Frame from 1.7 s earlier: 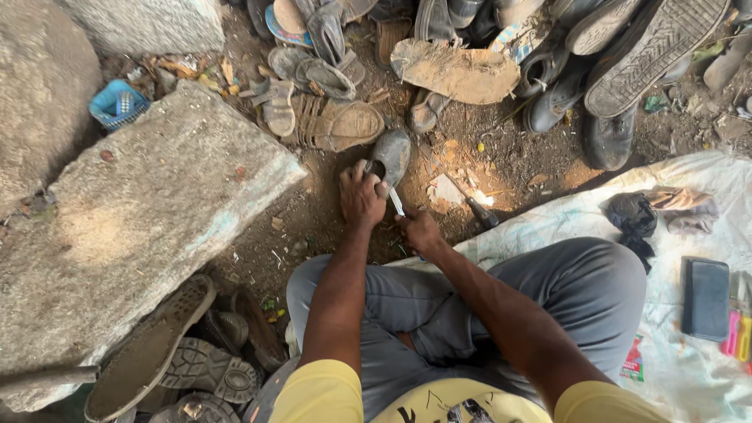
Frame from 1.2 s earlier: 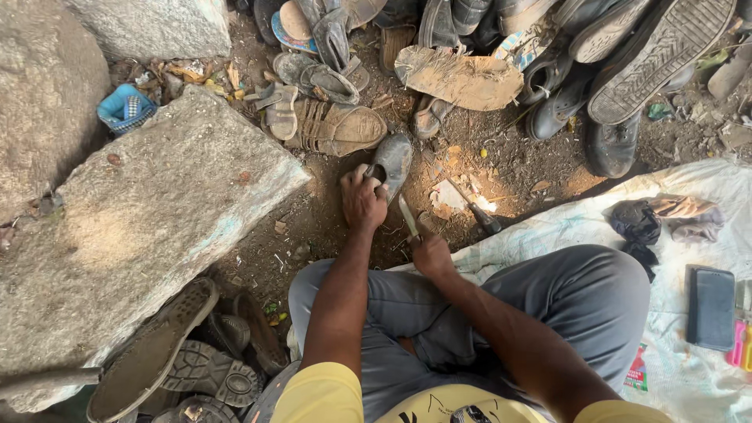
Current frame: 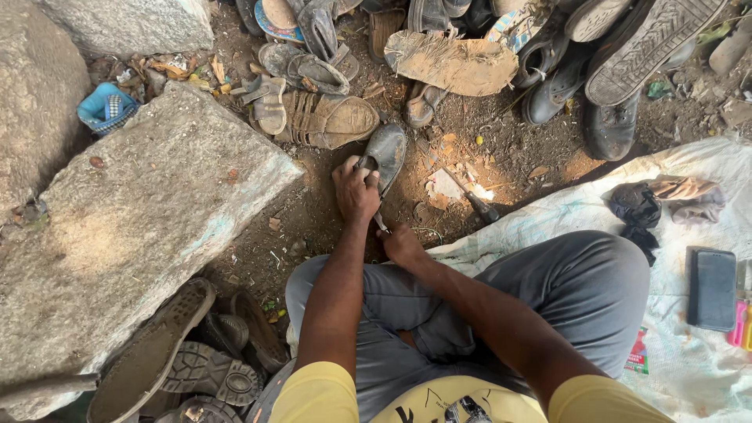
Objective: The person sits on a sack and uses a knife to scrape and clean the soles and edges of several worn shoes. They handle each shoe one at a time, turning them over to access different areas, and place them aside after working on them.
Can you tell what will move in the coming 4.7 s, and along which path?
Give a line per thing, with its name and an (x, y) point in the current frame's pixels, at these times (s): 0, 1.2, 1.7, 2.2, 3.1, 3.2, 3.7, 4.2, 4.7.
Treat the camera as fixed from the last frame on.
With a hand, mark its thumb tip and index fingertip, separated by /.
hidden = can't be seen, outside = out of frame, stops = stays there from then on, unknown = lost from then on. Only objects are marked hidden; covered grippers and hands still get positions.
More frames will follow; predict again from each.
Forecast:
worn black shoe with rubber sole: (382, 162) (397, 172) (396, 164) (399, 161) (398, 158) (384, 156) (364, 177) (364, 179) (359, 181)
metal knife: (381, 223) (416, 227) (415, 230) (418, 234) (432, 249) (436, 242) (428, 219) (440, 210) (419, 198)
left hand: (377, 174)/(369, 173) (411, 198)/(393, 180) (416, 178)/(393, 172) (416, 175)/(393, 171) (412, 169)/(389, 164) (408, 169)/(386, 170) (420, 201)/(412, 167) (407, 195)/(398, 193) (404, 175)/(397, 189)
right hand: (383, 239)/(389, 232) (422, 237)/(419, 221) (416, 243)/(423, 229) (419, 249)/(426, 236) (441, 267)/(440, 247) (445, 261)/(443, 242) (440, 233)/(440, 229) (448, 226)/(447, 210) (425, 207)/(430, 208)

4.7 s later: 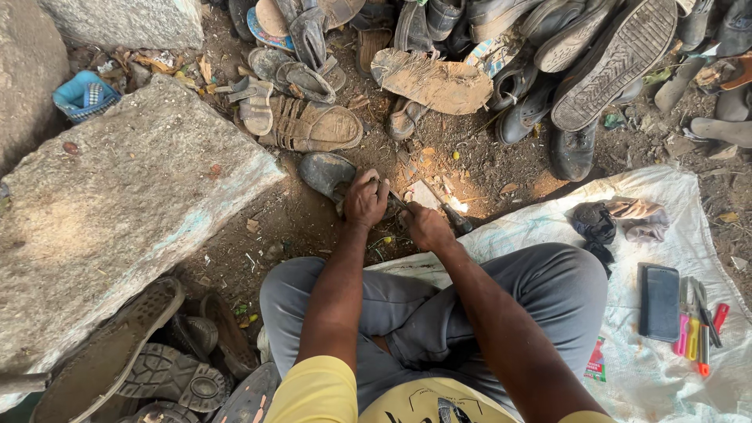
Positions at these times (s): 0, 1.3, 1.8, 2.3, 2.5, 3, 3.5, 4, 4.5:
metal knife: (399, 202) (407, 229) (397, 209) (407, 214) (406, 214) (404, 220) (402, 189) stops
left hand: (386, 179)/(378, 193) (382, 171)/(378, 187) (381, 170)/(379, 187) (398, 206)/(391, 192) (393, 205)/(392, 192) (393, 196)/(388, 188) (392, 190)/(390, 179) stops
right hand: (405, 211)/(409, 212) (413, 242)/(417, 245) (407, 218)/(412, 224) (411, 222)/(412, 227) (407, 219)/(409, 222) (405, 230)/(406, 240) (407, 200)/(411, 207) (413, 242)/(416, 247) (401, 196)/(406, 202)

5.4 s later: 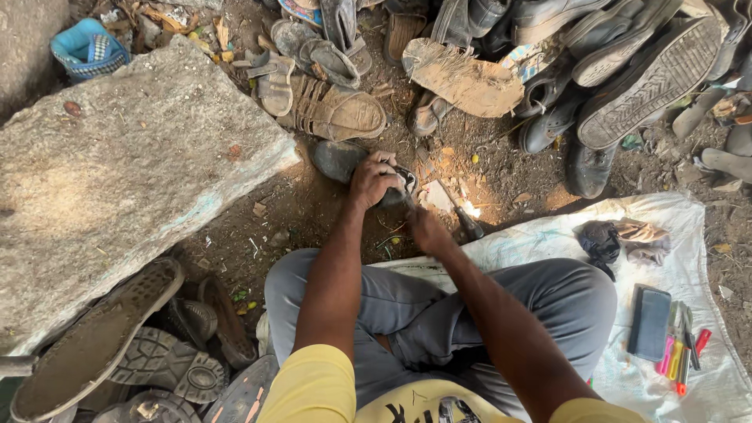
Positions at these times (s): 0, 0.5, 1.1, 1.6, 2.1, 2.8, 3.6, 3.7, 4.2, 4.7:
worn black shoe with rubber sole: (355, 168) (353, 173) (354, 210) (372, 210) (373, 209) (372, 205) (368, 199) (370, 189) (381, 185) (381, 205)
metal knife: (409, 204) (410, 220) (422, 202) (412, 194) (407, 195) (401, 216) (377, 251) (389, 233) (395, 216) (397, 196)
left hand: (397, 187)/(395, 184) (392, 218)/(394, 161) (396, 199)/(381, 177) (393, 186)/(389, 167) (393, 175)/(386, 170) (381, 169)/(379, 164) (367, 161)/(367, 157) (363, 159)/(363, 157) (406, 183)/(369, 153) (389, 184)/(360, 168)
right hand: (411, 215)/(413, 221) (414, 229)/(416, 238) (425, 220)/(431, 222) (419, 202)/(416, 210) (410, 203)/(410, 215) (406, 227)/(405, 238) (386, 259)/(388, 258) (393, 253)/(394, 252) (388, 228)/(393, 224) (400, 208)/(401, 199)

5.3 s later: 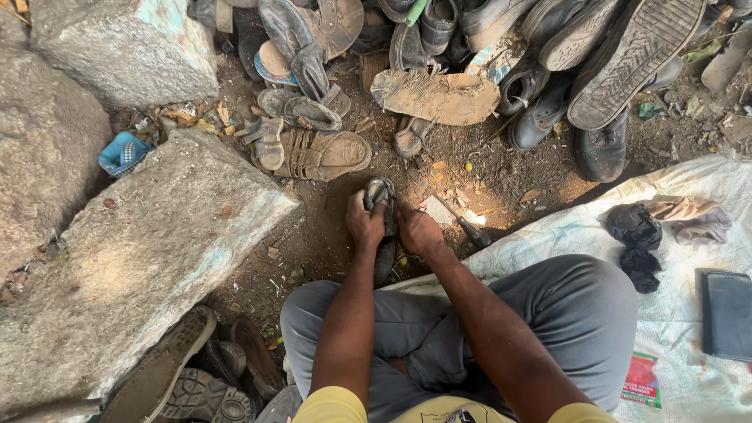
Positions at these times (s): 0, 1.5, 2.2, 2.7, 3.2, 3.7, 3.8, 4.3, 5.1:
metal knife: (396, 207) (394, 215) (403, 237) (397, 230) (399, 247) (395, 246) (397, 238) (399, 239) (402, 226)
left hand: (383, 200)/(366, 191) (375, 198)/(362, 193) (372, 196)/(365, 191) (371, 197)/(363, 190) (370, 197)/(363, 190) (369, 200)/(363, 193) (370, 198)/(363, 191) (380, 194)/(356, 185) (396, 222)/(391, 215)
right hand: (400, 210)/(399, 192) (401, 226)/(398, 217) (409, 246)/(411, 238) (400, 236)/(401, 236) (403, 253)/(405, 239) (397, 254)/(397, 244) (398, 250)/(396, 242) (404, 245)/(401, 228) (401, 225)/(400, 218)

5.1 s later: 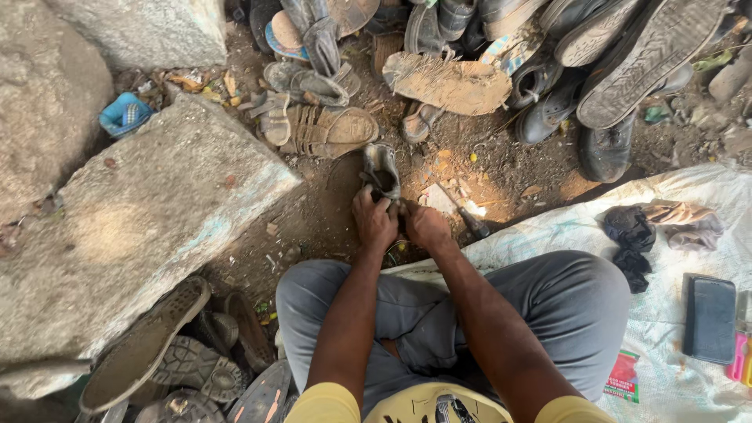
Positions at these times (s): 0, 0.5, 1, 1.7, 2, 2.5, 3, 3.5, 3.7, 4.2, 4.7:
worn black shoe with rubber sole: (382, 188) (381, 183) (384, 182) (389, 175) (395, 178) (396, 173) (396, 171) (397, 171) (392, 169) (400, 177) (396, 177)
metal knife: (402, 209) (401, 225) (401, 240) (405, 238) (394, 271) (428, 223) (425, 208) (406, 143) (407, 149) (414, 171) (393, 166)
left hand: (395, 204)/(390, 197) (391, 200)/(387, 195) (392, 196)/(388, 196) (397, 181)/(394, 180) (395, 176)/(397, 177) (394, 187)/(381, 188) (387, 193)/(368, 181) (385, 161)/(373, 164) (375, 159)/(365, 162) (385, 173)/(350, 168) (374, 183)/(350, 179)
right hand: (401, 208)/(399, 201) (405, 229)/(408, 216) (406, 253)/(412, 252) (404, 255)/(410, 255) (399, 279)/(401, 275) (438, 237)/(443, 230) (438, 227)/(438, 231) (414, 158)/(413, 134) (417, 171)/(413, 144) (425, 197)/(433, 187) (400, 188)/(403, 165)

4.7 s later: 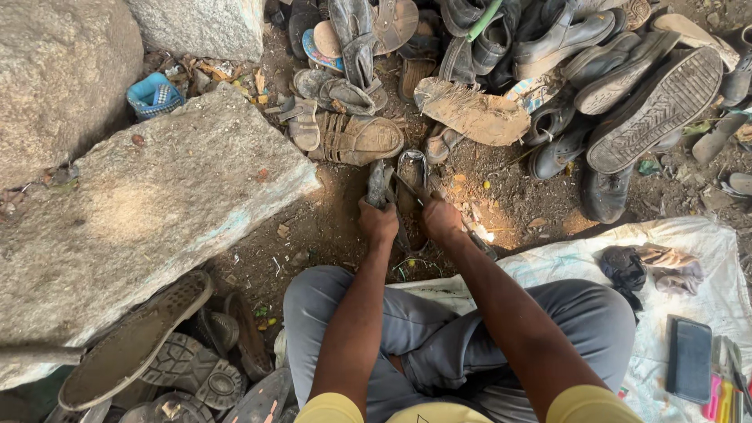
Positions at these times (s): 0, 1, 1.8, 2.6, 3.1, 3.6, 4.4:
metal knife: (410, 190) (428, 223) (432, 204) (538, 167) (401, 226) (398, 242) (408, 251)
dusty black leather shoe upper: (378, 188) (373, 186) (370, 182) (372, 194) (368, 195) (382, 192) (363, 195)
dark brown insole: (409, 194) (409, 194) (409, 190) (543, 146) hidden hidden hidden
left hand: (390, 205)/(365, 198) (407, 201)/(400, 177) (405, 204)/(396, 183) (389, 219)/(368, 212) (394, 219)/(349, 202) (390, 218)/(371, 189) (382, 215)/(359, 196)
right hand: (415, 211)/(419, 190) (439, 234)/(443, 243) (428, 222)/(434, 216) (525, 161)/(532, 138) (407, 233)/(401, 221) (407, 251)/(406, 239) (419, 259)/(410, 248)

